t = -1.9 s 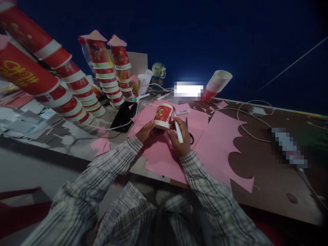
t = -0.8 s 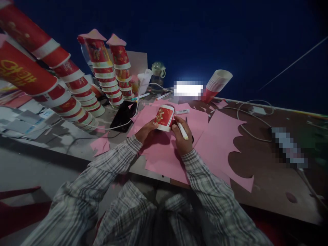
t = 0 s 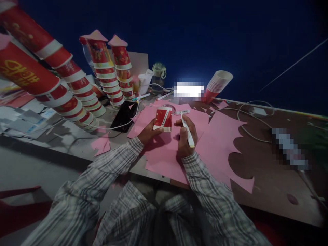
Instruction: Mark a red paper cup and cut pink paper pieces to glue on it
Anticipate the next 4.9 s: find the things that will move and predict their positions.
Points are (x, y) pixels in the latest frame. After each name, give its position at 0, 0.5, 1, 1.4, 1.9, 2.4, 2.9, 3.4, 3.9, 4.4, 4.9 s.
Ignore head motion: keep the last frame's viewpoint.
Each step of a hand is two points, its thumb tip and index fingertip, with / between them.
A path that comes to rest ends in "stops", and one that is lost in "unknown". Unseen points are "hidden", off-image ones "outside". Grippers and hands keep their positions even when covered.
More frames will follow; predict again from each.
right hand: (183, 128)/(182, 116) (179, 128)/(177, 121) (180, 127)/(176, 122) (179, 127)/(175, 121) (177, 127)/(173, 123) (177, 128)/(172, 124) (181, 125)/(178, 121) (180, 125)/(177, 121) (180, 126)/(176, 122) (181, 126)/(177, 123) (182, 125)/(179, 120)

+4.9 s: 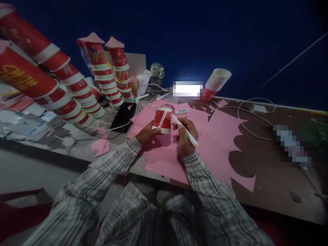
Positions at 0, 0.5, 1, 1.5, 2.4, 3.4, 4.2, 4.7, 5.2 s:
white marker with yellow end: (186, 131) (181, 130) (181, 130) (181, 130) (179, 136) stops
left hand: (161, 129)/(164, 122) (160, 128)/(166, 120) (163, 130)/(163, 115) (164, 131)/(163, 116) (166, 136)/(163, 119) stops
right hand: (180, 124)/(178, 119) (174, 124)/(176, 117) (170, 125)/(176, 117) (172, 126)/(176, 116) (172, 130)/(170, 125) (175, 129)/(171, 124) (172, 130)/(169, 126) (171, 131)/(169, 127) (174, 129)/(171, 127)

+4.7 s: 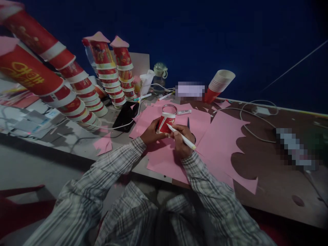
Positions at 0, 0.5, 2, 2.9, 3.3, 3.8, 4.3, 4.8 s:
white marker with yellow end: (182, 137) (184, 136) (183, 134) (183, 133) (182, 134) (189, 135) stops
right hand: (175, 131)/(172, 127) (178, 129)/(174, 127) (175, 129)/(178, 119) (175, 129)/(178, 119) (175, 129)/(177, 119) (182, 127)/(181, 119) (181, 127)/(177, 123) (180, 127)/(178, 125)

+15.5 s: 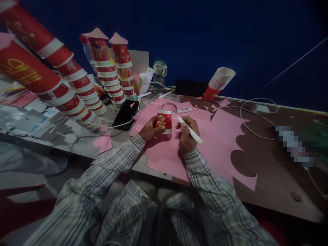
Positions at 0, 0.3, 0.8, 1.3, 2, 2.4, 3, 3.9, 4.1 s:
white marker with yellow end: (190, 131) (186, 130) (182, 133) stops
right hand: (183, 122)/(181, 118) (179, 121)/(179, 115) (174, 126)/(174, 117) (176, 127)/(173, 122) (174, 127)/(172, 122) (175, 128)/(172, 125) (177, 125)/(174, 122) stops

